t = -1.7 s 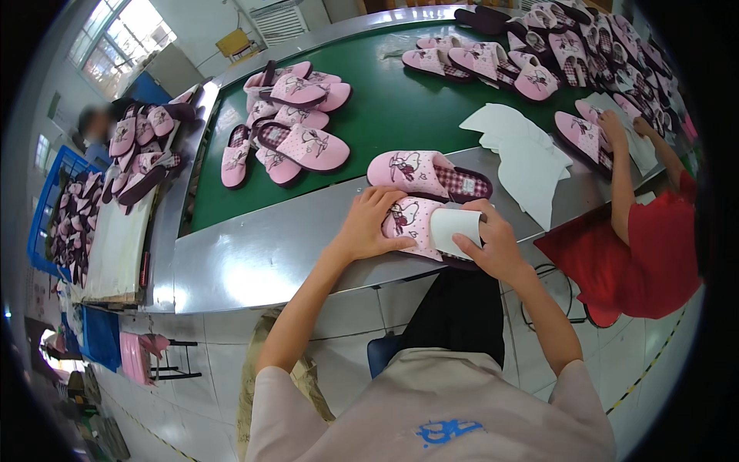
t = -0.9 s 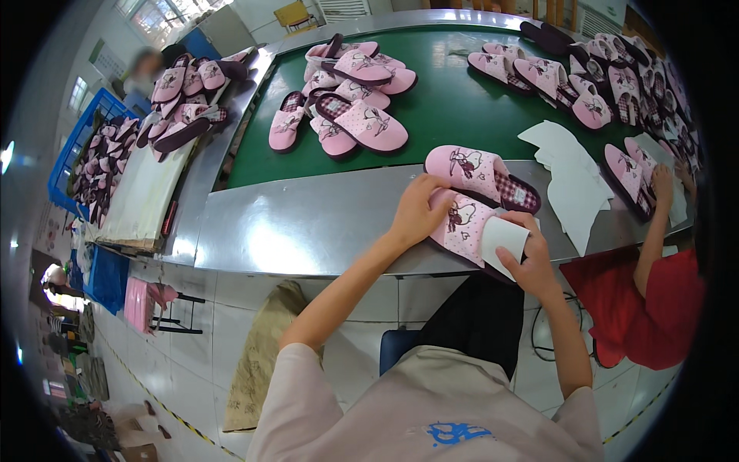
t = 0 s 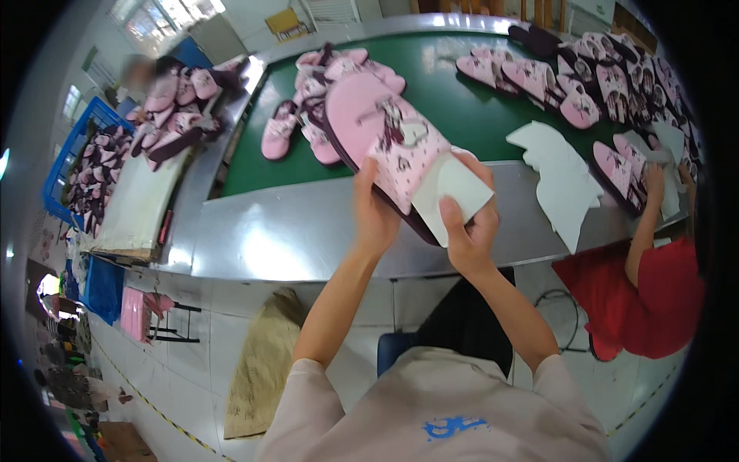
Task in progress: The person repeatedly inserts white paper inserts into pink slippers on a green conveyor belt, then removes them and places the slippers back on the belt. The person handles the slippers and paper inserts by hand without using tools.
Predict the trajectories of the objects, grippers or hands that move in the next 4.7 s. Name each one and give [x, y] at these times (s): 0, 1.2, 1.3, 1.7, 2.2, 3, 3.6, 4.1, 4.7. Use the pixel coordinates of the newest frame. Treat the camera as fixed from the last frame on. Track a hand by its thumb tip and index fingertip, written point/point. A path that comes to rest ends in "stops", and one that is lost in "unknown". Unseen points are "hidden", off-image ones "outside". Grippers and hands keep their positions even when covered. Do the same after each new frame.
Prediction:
pink cartoon slipper: [395, 150] [345, 148] [347, 154] [374, 203] [383, 213] [387, 254] [401, 274] [430, 246] [416, 250]
white paper insert: [451, 194] [414, 181] [416, 186] [434, 227] [440, 239] [450, 272] [450, 281] [481, 265] [466, 270]
left hand: [362, 158]/[387, 134] [295, 151]/[335, 118] [296, 155]/[335, 122] [320, 183]/[348, 160] [326, 195]/[354, 171] [329, 234]/[348, 197] [344, 237]/[366, 226] [372, 205]/[399, 191] [362, 214]/[388, 193]
right hand: [445, 199]/[451, 164] [405, 197]/[406, 156] [408, 201]/[407, 161] [432, 241]/[428, 207] [435, 243]/[432, 218] [448, 279]/[441, 249] [449, 283]/[442, 262] [485, 268]/[480, 253] [451, 280]/[455, 258]

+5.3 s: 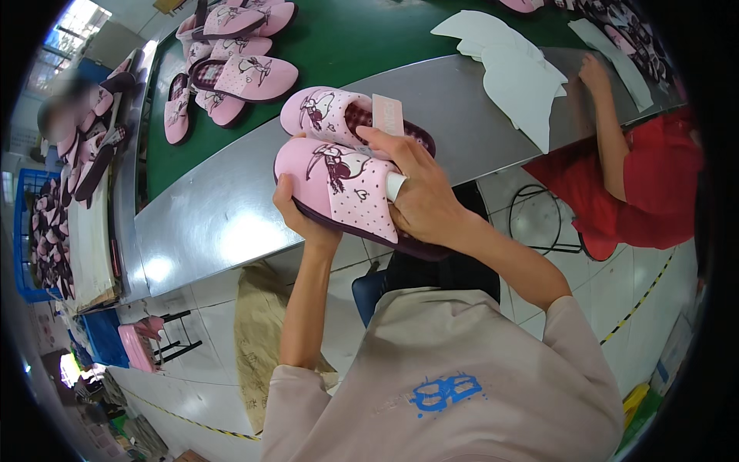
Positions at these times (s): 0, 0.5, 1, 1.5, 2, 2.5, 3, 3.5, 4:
pink cartoon slipper: [350, 191] [360, 170] [363, 179] [360, 179] [364, 180] [401, 184] [412, 172] [427, 169] [421, 168]
white paper insert: [396, 187] [406, 156] [399, 168] [408, 190] [413, 172] [455, 167] [469, 155] [468, 168] [465, 160]
left hand: [281, 173]/[305, 137] [294, 171]/[286, 144] [292, 161]/[304, 168] [306, 171]/[313, 160] [305, 184]/[313, 169] [347, 194]/[345, 174] [365, 183]/[365, 164] [420, 210]/[404, 139] [414, 204]/[399, 139]
right hand: [374, 193]/[370, 171] [395, 203]/[404, 172] [370, 214]/[388, 192] [354, 235]/[341, 195] [394, 199]/[397, 218] [443, 193]/[437, 213] [465, 176]/[449, 196] [460, 182]/[436, 202] [458, 177]/[436, 197]

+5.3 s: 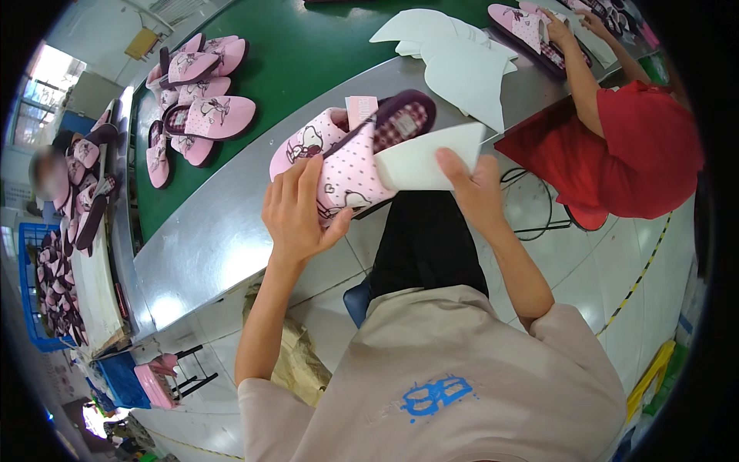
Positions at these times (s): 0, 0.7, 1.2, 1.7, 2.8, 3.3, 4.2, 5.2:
pink cartoon slipper: [356, 167] [370, 193] [380, 175] [374, 174] [343, 186] [329, 195] [335, 194] [333, 174]
white paper insert: [430, 159] [407, 178] hidden hidden hidden [320, 177] stops
left hand: [350, 201]/[318, 159] [342, 216]/[339, 173] [333, 172]/[341, 160] [324, 166]/[342, 161] [276, 155]/[284, 158] [325, 194]/[311, 162] [324, 186]/[324, 163] [352, 193]/[324, 135]
right hand: [436, 155]/[428, 161] [379, 195]/[370, 209] [406, 182]/[392, 194] [369, 210]/[354, 199] [340, 224]/[360, 207] [361, 160]/[363, 150] [466, 103]/[471, 65] [494, 100]/[477, 68]

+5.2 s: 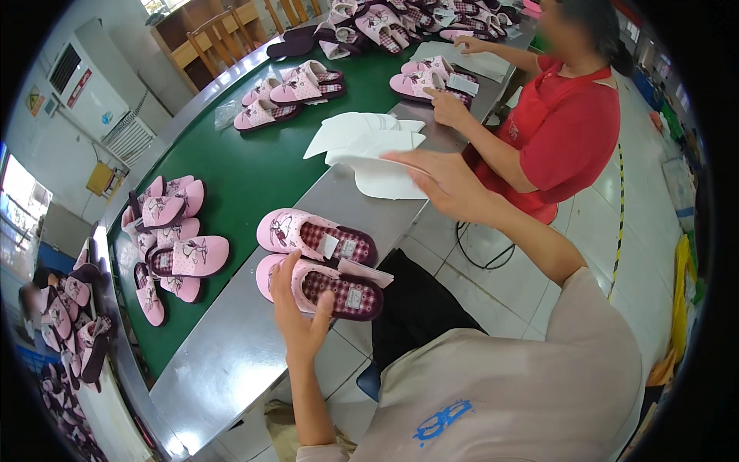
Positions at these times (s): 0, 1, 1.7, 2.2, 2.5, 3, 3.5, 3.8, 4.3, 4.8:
white paper insert: [387, 176] [338, 327] [365, 279] [368, 329] [347, 322] [393, 235] [349, 241] [330, 230] [319, 219] hidden
left hand: [329, 294]/[294, 256] [318, 342]/[281, 292] [341, 314]/[332, 295] [329, 330]/[326, 290] [344, 327]/[297, 286] [327, 251]/[319, 249] [281, 232]/[281, 211] [280, 211]/[284, 207] [285, 209]/[285, 209] [276, 212]/[280, 211]
right hand: [407, 180]/[387, 161] [408, 315]/[400, 304] [387, 300]/[385, 254] [390, 339]/[375, 322] [417, 306]/[393, 284] [409, 240]/[405, 222] [364, 251]/[370, 237] [328, 246]/[336, 233] [316, 229]/[318, 225] [307, 251]/[313, 236]

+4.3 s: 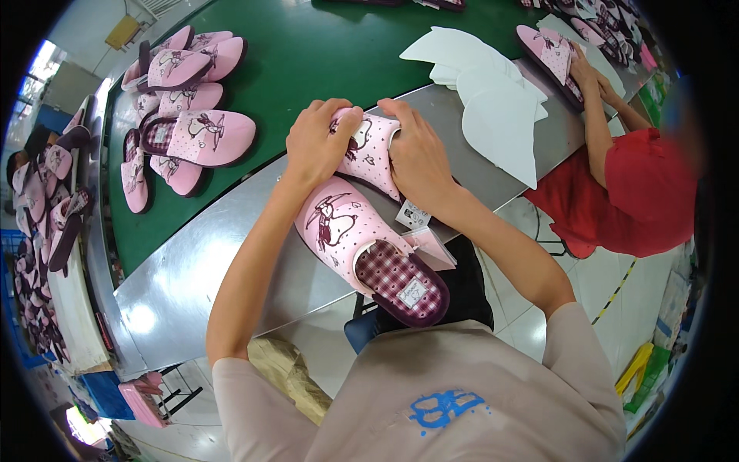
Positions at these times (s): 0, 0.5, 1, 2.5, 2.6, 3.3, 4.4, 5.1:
pink cartoon slipper: [364, 248] [364, 248] [364, 248] [357, 231] [355, 229] [347, 202] [367, 227] outside
pink cartoon slipper: [379, 156] [379, 152] [380, 131] [402, 171] [401, 172] [400, 165] [417, 172] outside
left hand: [354, 110]/[348, 108] [339, 109]/[341, 107] [314, 99]/[318, 91] [341, 220]/[327, 180] [341, 220]/[325, 181] [363, 220]/[353, 205] [391, 279]/[385, 256] [201, 156]/[178, 134]
right hand: [383, 150]/[387, 146] [367, 179]/[381, 162] [397, 184]/[377, 139] [411, 199]/[407, 196] [410, 199]/[407, 195] [400, 182]/[410, 184] [407, 254]/[419, 226] outside

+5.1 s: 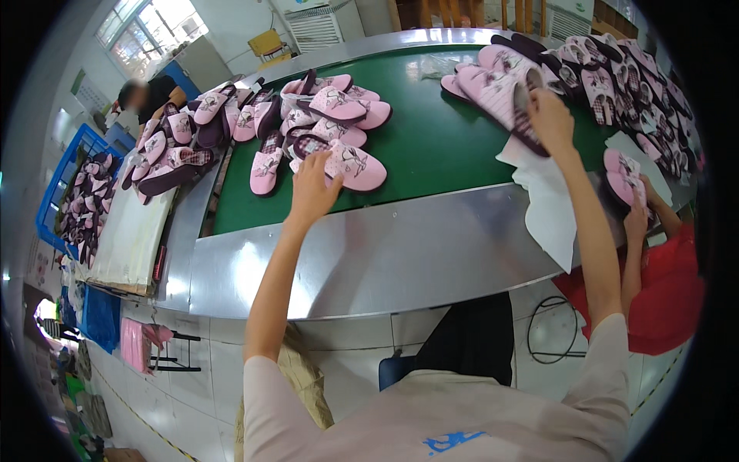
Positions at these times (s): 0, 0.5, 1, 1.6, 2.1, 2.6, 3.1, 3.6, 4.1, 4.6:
pink cartoon slipper: [502, 102] [523, 114] [523, 114] [523, 114] [523, 114] [523, 114] [523, 114] [523, 114] [523, 114] hidden
pink cartoon slipper: [517, 72] [515, 86] [515, 86] [515, 86] [515, 86] [515, 86] [515, 86] [515, 86] hidden hidden
pink cartoon slipper: [343, 163] [343, 163] [343, 163] [343, 163] [343, 163] [343, 163] [391, 177] [387, 180] [407, 173] [517, 259]
pink cartoon slipper: [335, 134] [335, 134] [335, 134] [335, 134] [335, 134] [335, 134] [335, 134] [335, 134] [433, 180] [444, 239]
bunch of pink slippers: [331, 104] [331, 104] [311, 118] [373, 112] [387, 110] [422, 113] [442, 109] stops
left hand: [338, 178]/[326, 154] [299, 121]/[274, 113] [287, 133]/[272, 133] [345, 121]/[330, 116] [360, 116]/[347, 113] [394, 130]/[385, 125] [390, 157]/[386, 156] [386, 186]/[378, 164] [401, 180]/[398, 173] [468, 311]/[476, 271]
right hand: [525, 109]/[530, 107] [494, 257]/[493, 240] [483, 286]/[484, 262] [473, 266]/[473, 244] [456, 267]/[457, 242] [454, 260]/[456, 237] [452, 253]/[453, 234] [458, 248]/[458, 235] [458, 252]/[459, 237] [510, 288]/[529, 257]

